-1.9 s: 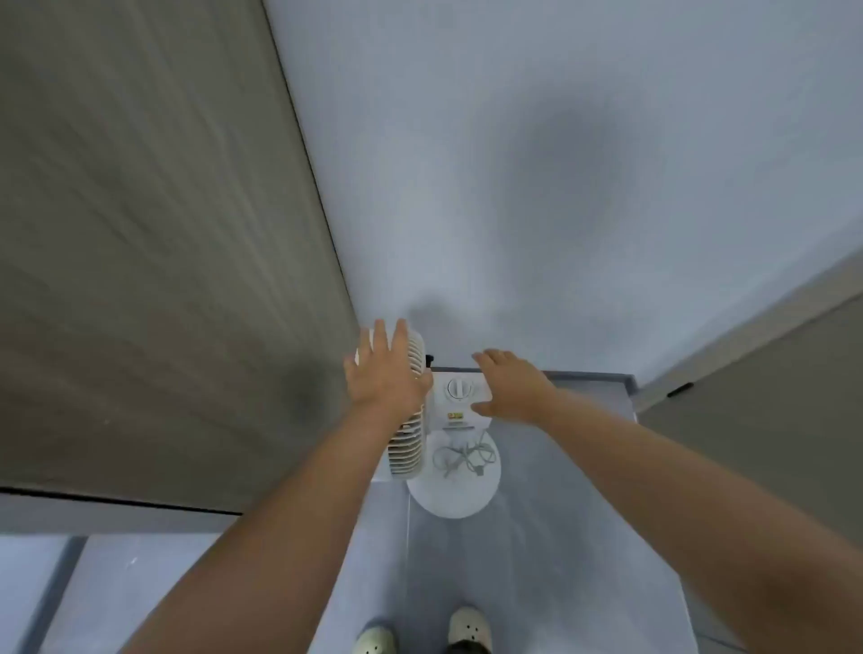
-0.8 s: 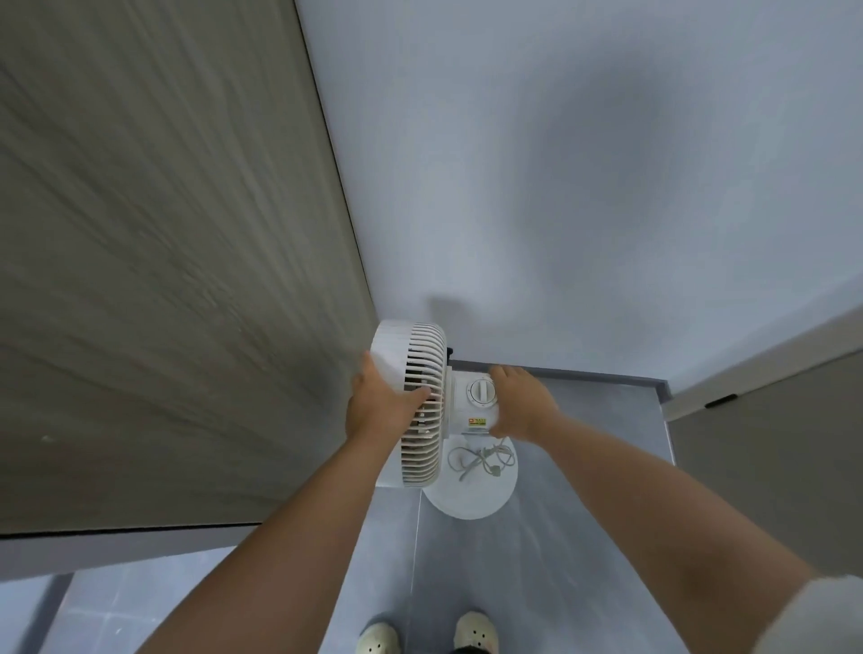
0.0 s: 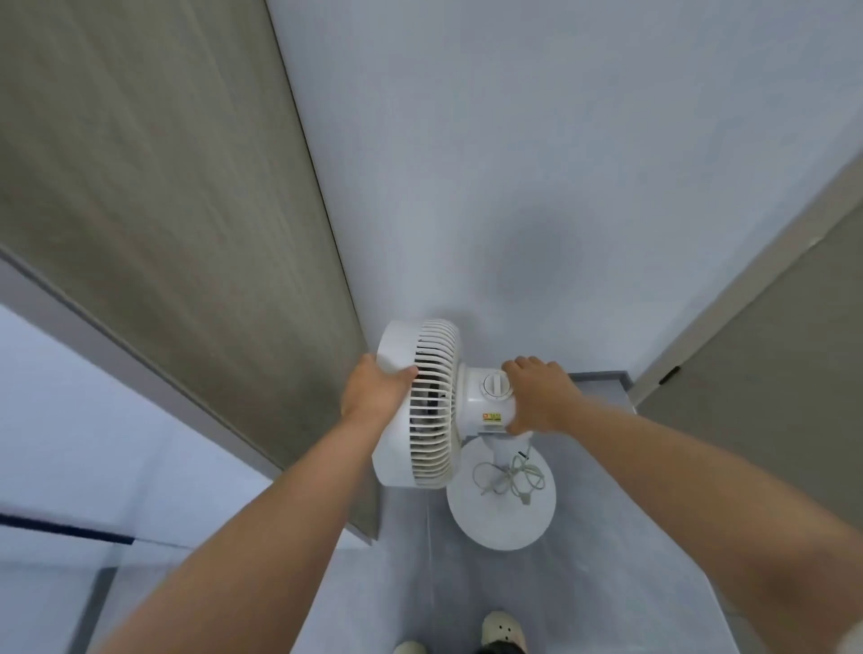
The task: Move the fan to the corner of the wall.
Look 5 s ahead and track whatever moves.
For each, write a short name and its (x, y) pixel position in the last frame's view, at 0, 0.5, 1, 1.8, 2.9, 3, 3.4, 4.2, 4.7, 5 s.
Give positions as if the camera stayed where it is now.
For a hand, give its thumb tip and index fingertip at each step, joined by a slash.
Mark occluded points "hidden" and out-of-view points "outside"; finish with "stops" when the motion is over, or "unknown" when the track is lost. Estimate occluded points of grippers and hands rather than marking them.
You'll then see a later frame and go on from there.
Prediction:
white pedestal fan: (458, 418) (481, 503) outside outside hidden hidden hidden hidden hidden outside
white power cord with plug: (510, 479) (541, 600) outside outside hidden hidden hidden outside outside outside
left hand: (412, 364)/(384, 362) (420, 439)/(378, 425) outside unknown
right hand: (500, 431)/(503, 374) (541, 523)/(539, 442) outside/(512, 617) outside unknown

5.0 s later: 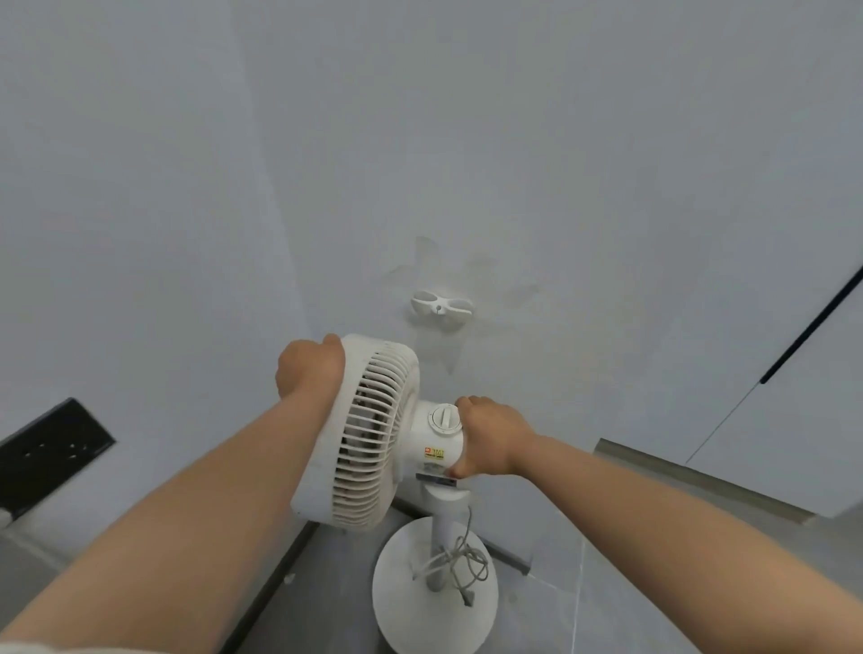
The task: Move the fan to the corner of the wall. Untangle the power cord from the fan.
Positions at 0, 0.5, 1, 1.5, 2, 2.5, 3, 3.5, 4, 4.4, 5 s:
white pedestal fan: (402, 453) (384, 498) (351, 500) (368, 492) (402, 484) (366, 467) (371, 476) stops
white power cord with plug: (460, 561) (437, 640) (410, 652) (412, 626) (439, 627) (431, 608) (431, 608) (431, 608) (449, 626) (497, 641) (518, 650)
left hand: (324, 340)/(323, 363) (306, 404)/(303, 403) (244, 417)/(244, 411) (278, 410)/(277, 405) (344, 396)/(337, 388) (434, 459)/(442, 448) (435, 507)/(468, 465) (410, 555)/(423, 552) (425, 513)/(446, 500) (427, 517)/(447, 504) (481, 592)/(475, 601)
right hand: (447, 473)/(461, 423) (429, 534)/(446, 478) (390, 531)/(404, 472) (407, 520)/(419, 465) (442, 513)/(452, 455) (483, 506)/(499, 459) (490, 557)/(485, 531) (467, 561)/(451, 529) (463, 573)/(452, 565) (486, 603)/(480, 600) (504, 588)/(492, 586)

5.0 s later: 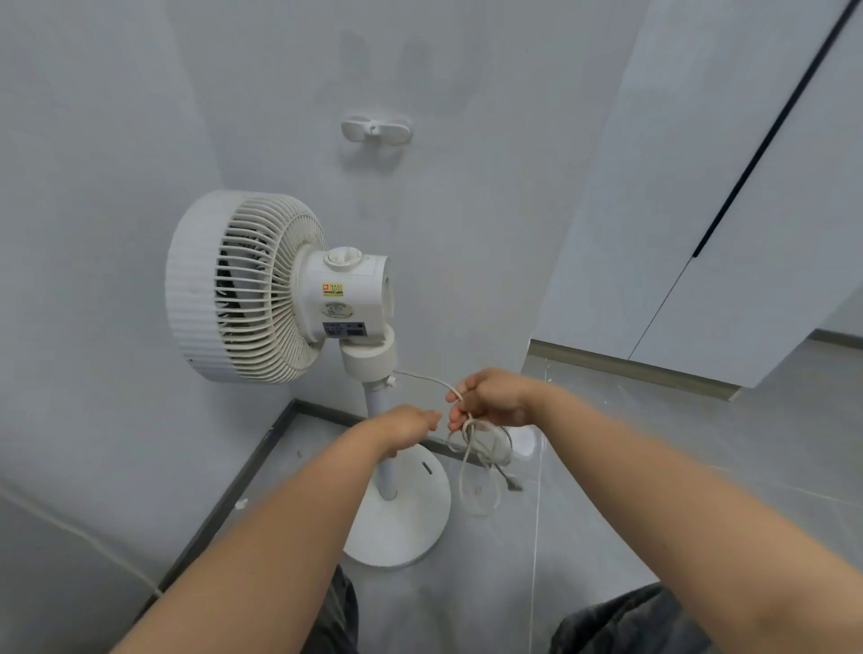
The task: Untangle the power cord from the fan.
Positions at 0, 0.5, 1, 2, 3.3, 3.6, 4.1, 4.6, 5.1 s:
white power cord with plug: (480, 448) (486, 418) (488, 408) (498, 397) (515, 368) (515, 373) (517, 377) (540, 397) (533, 385)
left hand: (439, 413)/(435, 432) (446, 428)/(448, 435) (447, 406)/(460, 401) (483, 345)/(470, 362) (421, 396)/(422, 384) (419, 367)/(411, 361) (463, 358)/(458, 342) (502, 367)/(502, 367) (465, 356)/(465, 355)
right hand: (464, 409)/(451, 405) (460, 368)/(454, 368) (488, 377)/(479, 372) (540, 365)/(523, 346) (525, 370)/(528, 344) (540, 375)/(501, 350) (510, 351)/(504, 348) (493, 350)/(511, 361) (498, 364)/(512, 366)

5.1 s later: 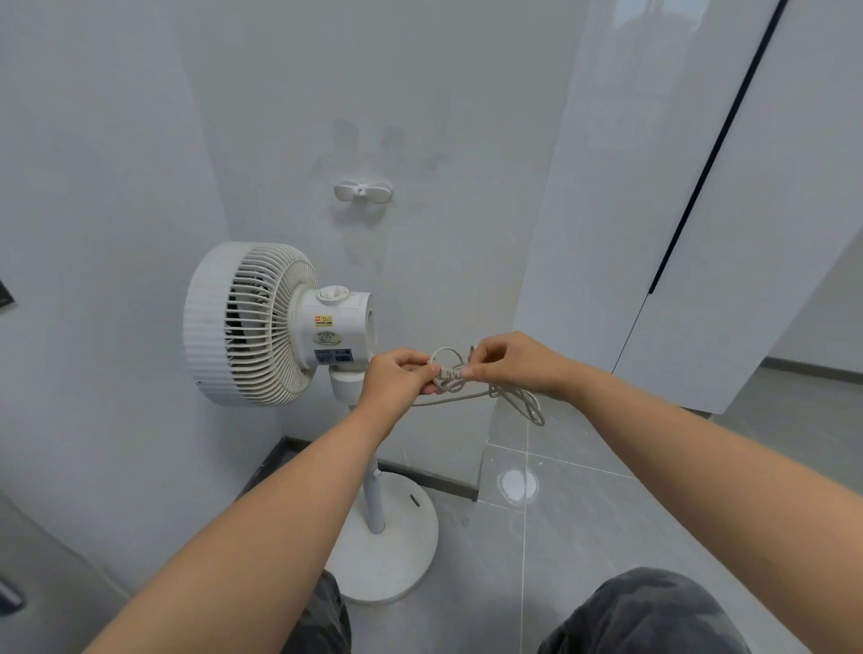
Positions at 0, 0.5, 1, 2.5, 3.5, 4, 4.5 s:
white power cord with plug: (485, 386) (482, 380) (487, 388) (446, 370) (455, 362) (462, 364) (463, 372)
left hand: (435, 370)/(434, 368) (408, 371)/(415, 377) (451, 410)/(463, 373) (437, 348)/(437, 368) (434, 341)/(435, 355) (440, 350)/(440, 360) (448, 359)/(443, 368)
right hand: (460, 373)/(472, 375) (503, 337)/(503, 347) (505, 328)/(494, 334) (504, 304)/(497, 311) (472, 350)/(477, 371) (480, 359)/(482, 365) (471, 385)/(484, 383)

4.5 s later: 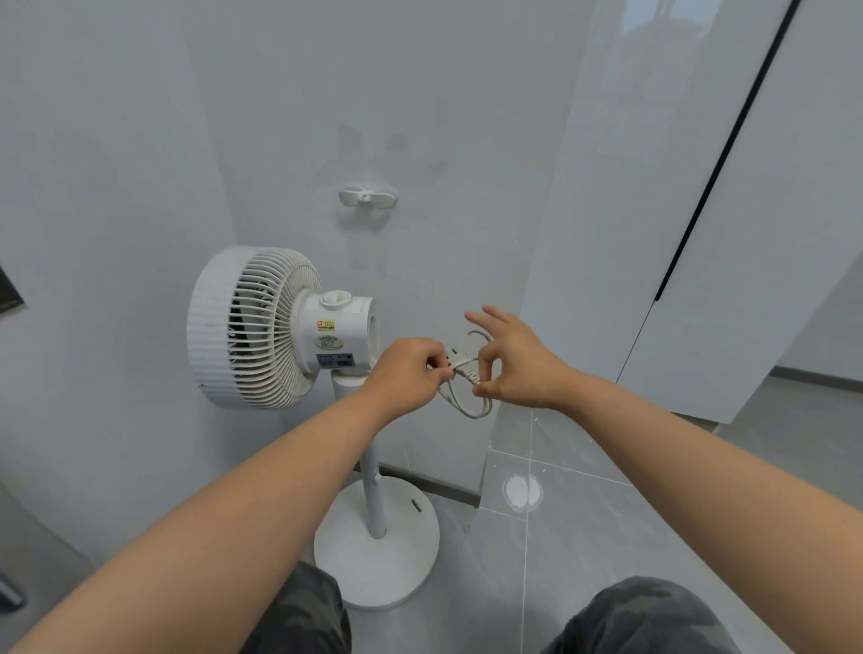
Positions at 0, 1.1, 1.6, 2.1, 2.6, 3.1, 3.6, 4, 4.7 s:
white power cord with plug: (464, 379) (460, 391) (455, 384) (436, 369) (419, 366) (427, 379) (436, 384) (450, 395) (430, 399)
left hand: (449, 365)/(444, 374) (449, 375)/(442, 377) (438, 383)/(435, 389) (413, 361)/(414, 371) (393, 352)/(401, 359) (415, 352)/(426, 361) (415, 354)/(427, 362) (451, 392)/(431, 390) (423, 396)/(433, 403)
right hand: (472, 393)/(485, 390) (464, 378)/(459, 372) (518, 297)/(509, 317) (526, 318)/(527, 324) (498, 340)/(498, 349) (467, 403)/(443, 386) (479, 411)/(485, 435) (476, 400)/(483, 414) (476, 387)/(472, 405)

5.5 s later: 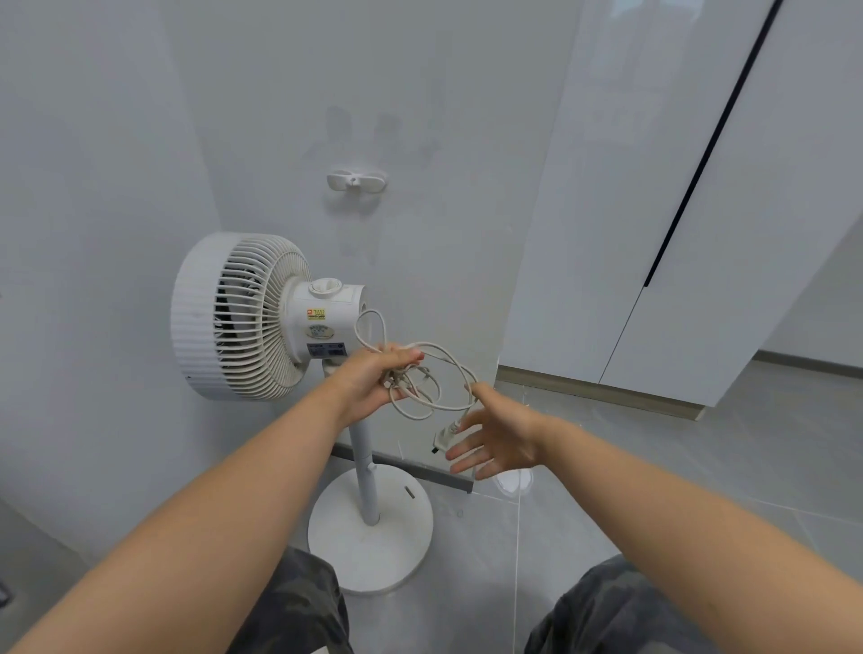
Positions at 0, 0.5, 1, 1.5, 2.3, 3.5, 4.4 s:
white power cord with plug: (418, 378) (434, 381) (435, 384) (432, 381) (423, 394) (412, 388) (434, 389)
left hand: (419, 358)/(416, 360) (423, 348)/(434, 378) (422, 360)/(447, 372) (399, 346)/(418, 365) (422, 385)/(426, 377) (411, 388)/(420, 374) (441, 389)/(425, 402)
right hand: (465, 386)/(451, 436) (482, 387)/(472, 428) (490, 380)/(460, 407) (492, 383)/(484, 375) (498, 332)/(487, 332) (505, 351)/(500, 342) (457, 378)/(453, 378)

